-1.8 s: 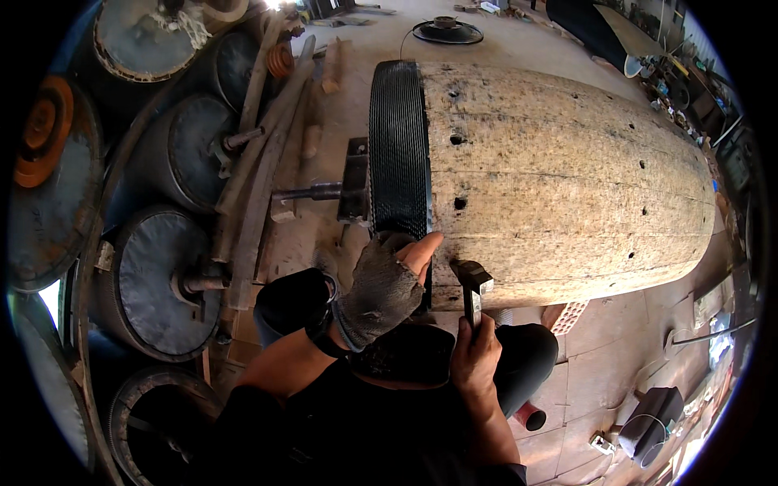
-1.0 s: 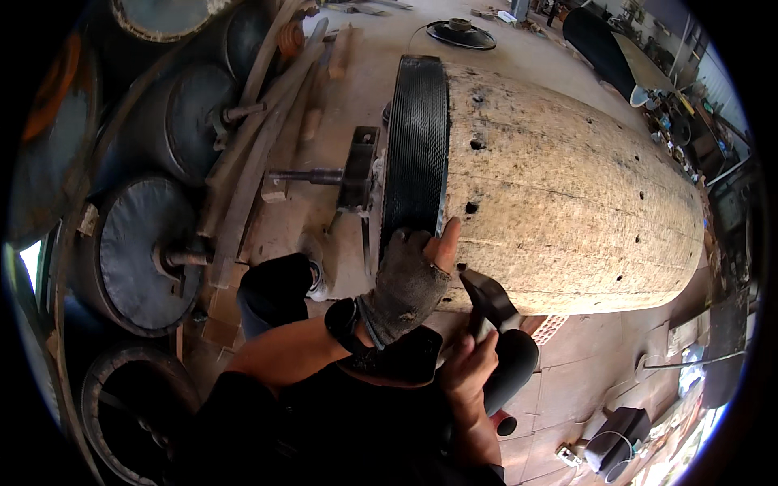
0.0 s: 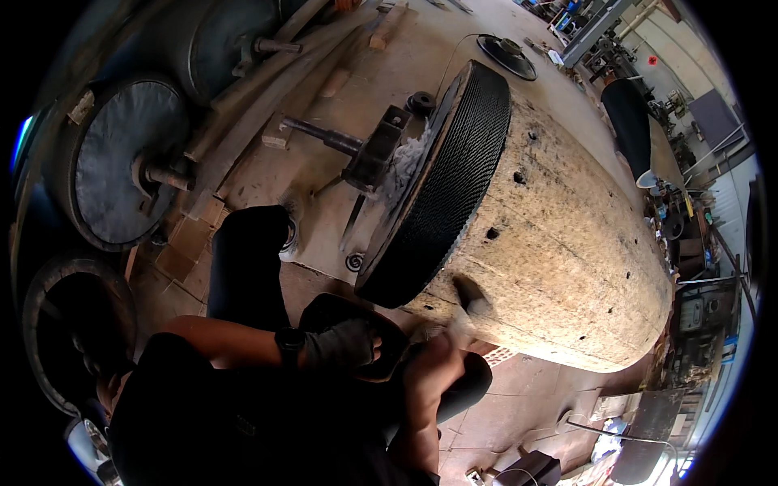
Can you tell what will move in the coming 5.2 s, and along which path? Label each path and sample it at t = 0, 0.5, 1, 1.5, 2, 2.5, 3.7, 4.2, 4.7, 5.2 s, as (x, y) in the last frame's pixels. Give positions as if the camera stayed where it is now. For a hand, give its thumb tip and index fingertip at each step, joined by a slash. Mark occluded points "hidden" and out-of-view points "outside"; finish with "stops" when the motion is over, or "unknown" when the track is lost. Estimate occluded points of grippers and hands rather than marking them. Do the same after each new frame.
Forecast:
metal hammer: (466, 309) (454, 316) (490, 389) (466, 312) (442, 319) (440, 318) (457, 336) (443, 314) (453, 332) (476, 398)
large wooden drum with black wire band: (535, 231) (535, 231) (547, 230) (551, 233) (530, 243) stops
left hand: (377, 363)/(372, 350) (464, 236)/(482, 223) (483, 199)/(497, 183) (490, 181)/(503, 166) (435, 270)/(462, 253) (419, 293)/(451, 265) (410, 310)/(435, 283) (370, 366)/(367, 354) (373, 370)/(372, 359) (368, 365)/(372, 353)
right hand: (446, 337)/(437, 341) (435, 336)/(435, 337) (443, 346)/(446, 343) (446, 328)/(456, 322) (420, 341)/(426, 343) (419, 343)/(425, 346) (430, 354)/(431, 352) (422, 336)/(424, 343) (428, 355)/(427, 354) (431, 357)/(433, 360)

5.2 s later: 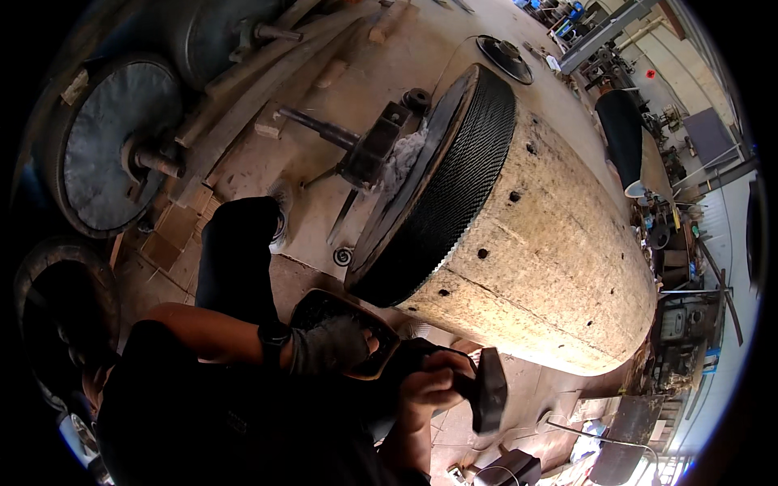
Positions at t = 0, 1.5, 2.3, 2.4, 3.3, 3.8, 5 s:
metal hammer: (479, 390) (447, 291) (462, 301) (456, 314) (453, 339) (436, 338) (427, 319)
large wooden drum with black wire band: (525, 237) (548, 245) (548, 245) (544, 249) (531, 239) (522, 244) (522, 244)
left hand: (363, 355)/(367, 343) (482, 217)/(491, 204) (498, 217)/(498, 207) (491, 230)/(501, 217) (485, 186)/(496, 177) (482, 209)/(516, 202) (418, 294)/(457, 268)
right hand: (433, 346)/(434, 350) (426, 314)/(431, 325) (435, 329)/(440, 344) (430, 337)/(436, 350) (420, 360)/(429, 363) (408, 359)/(410, 358) (405, 346)/(409, 346)

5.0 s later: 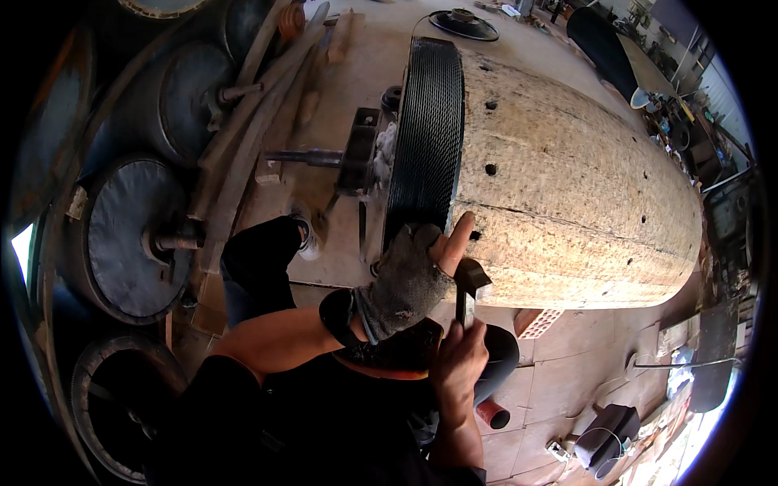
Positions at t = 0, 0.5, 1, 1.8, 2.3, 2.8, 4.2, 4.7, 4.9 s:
metal hammer: (468, 289) (502, 335) (473, 285) (478, 302) (512, 358) (479, 292) (458, 311) (470, 323) (466, 314)
large wooden drum with black wire band: (545, 188) (545, 188) (545, 188) (545, 188) (545, 188) (549, 182) (538, 216) stops
left hand: (445, 264)/(468, 219) (385, 356)/(389, 343) (391, 354)/(389, 348) (397, 358)/(394, 351) (399, 349)/(399, 343) (463, 196)/(479, 169) (429, 291)/(457, 262) (438, 278)/(461, 251) (443, 284)/(468, 254)
right hand: (454, 324)/(459, 324) (464, 342)/(468, 337) (459, 316)/(461, 326) (461, 331)/(465, 335) (468, 345)/(476, 339) (462, 324)/(467, 333) (447, 339)/(450, 346) stops

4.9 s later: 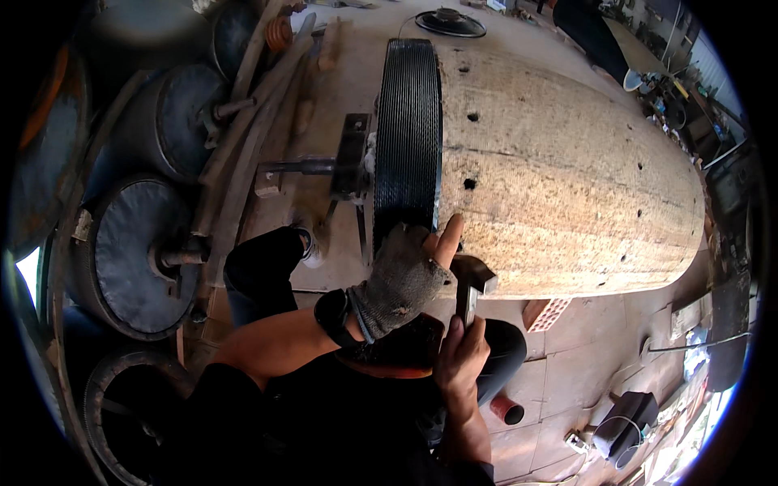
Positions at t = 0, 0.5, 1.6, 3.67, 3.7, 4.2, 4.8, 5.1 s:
metal hammer: (469, 288) (465, 283) (485, 287) (485, 307) (487, 311) (467, 314) (485, 322) (494, 313)
left hand: (440, 253)/(461, 213) (407, 335)/(416, 314) (403, 349)/(401, 342) (431, 215)/(449, 189) (433, 242)/(453, 215) (419, 295)/(448, 265) (460, 311)/(467, 290) (467, 308)/(466, 293)
right hand: (454, 322)/(462, 322) (456, 316)/(459, 322) (466, 320)/(465, 329) (465, 330)/(476, 331) (466, 335)/(476, 336) (448, 341)/(459, 338) (464, 338)/(469, 340) (468, 335)/(475, 333)

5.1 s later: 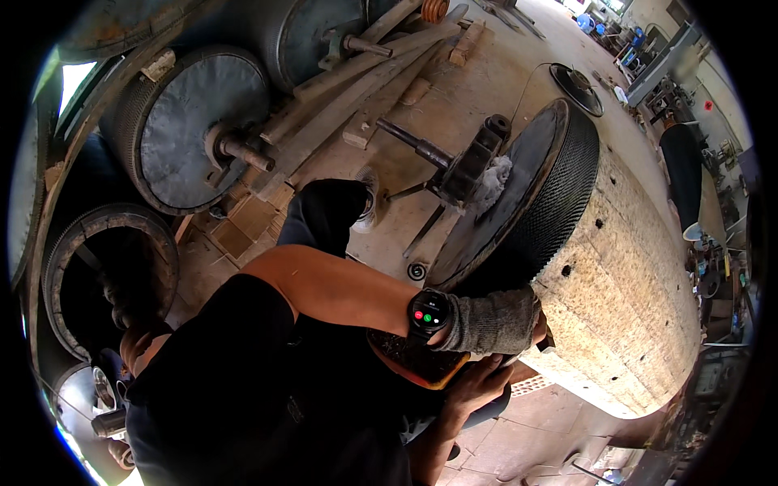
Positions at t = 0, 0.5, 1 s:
metal hammer: (530, 346) (496, 366) (450, 376)
left hand: (525, 329)/(533, 314) (443, 358)/(445, 349) (415, 345)/(415, 334)
right hand: (501, 354)/(500, 356) (481, 380)/(495, 377) (436, 371)/(456, 365)

